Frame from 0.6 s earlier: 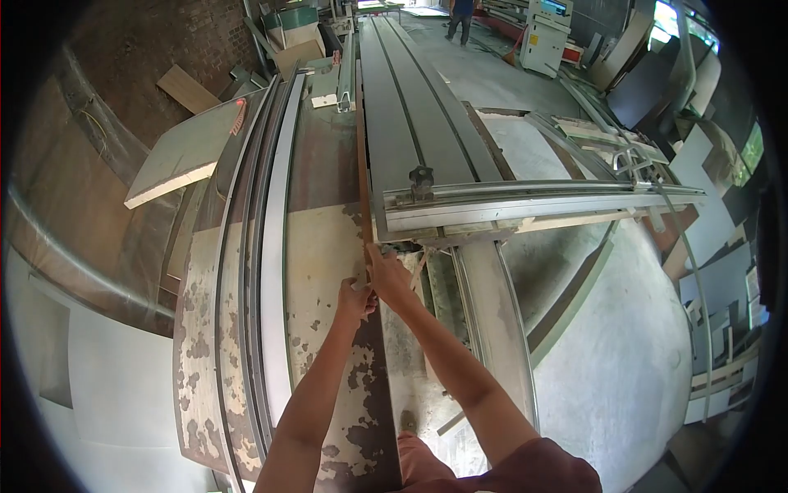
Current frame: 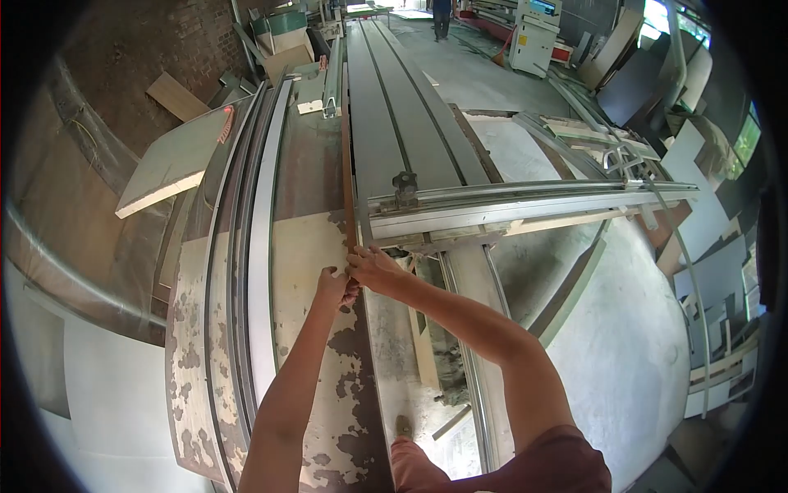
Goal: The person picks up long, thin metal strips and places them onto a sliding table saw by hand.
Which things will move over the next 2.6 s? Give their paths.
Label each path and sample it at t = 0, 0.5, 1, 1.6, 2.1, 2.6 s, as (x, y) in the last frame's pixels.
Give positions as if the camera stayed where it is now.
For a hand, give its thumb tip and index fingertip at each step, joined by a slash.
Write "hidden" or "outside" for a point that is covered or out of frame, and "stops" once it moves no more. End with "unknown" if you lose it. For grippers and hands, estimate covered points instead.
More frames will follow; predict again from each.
long thin brown strip: (347, 166) (346, 157) (345, 143) (343, 136) (343, 128) (344, 121)
left hand: (346, 272)/(334, 267) (347, 269)/(334, 262) (345, 269)/(338, 266) (350, 225)/(352, 231) (338, 207)/(340, 213) (317, 155)/(313, 163)
right hand: (359, 276)/(352, 270) (356, 257)/(350, 254) (353, 234)/(350, 228) (351, 214)/(347, 206) (351, 201)/(346, 191) (364, 164)/(353, 162)

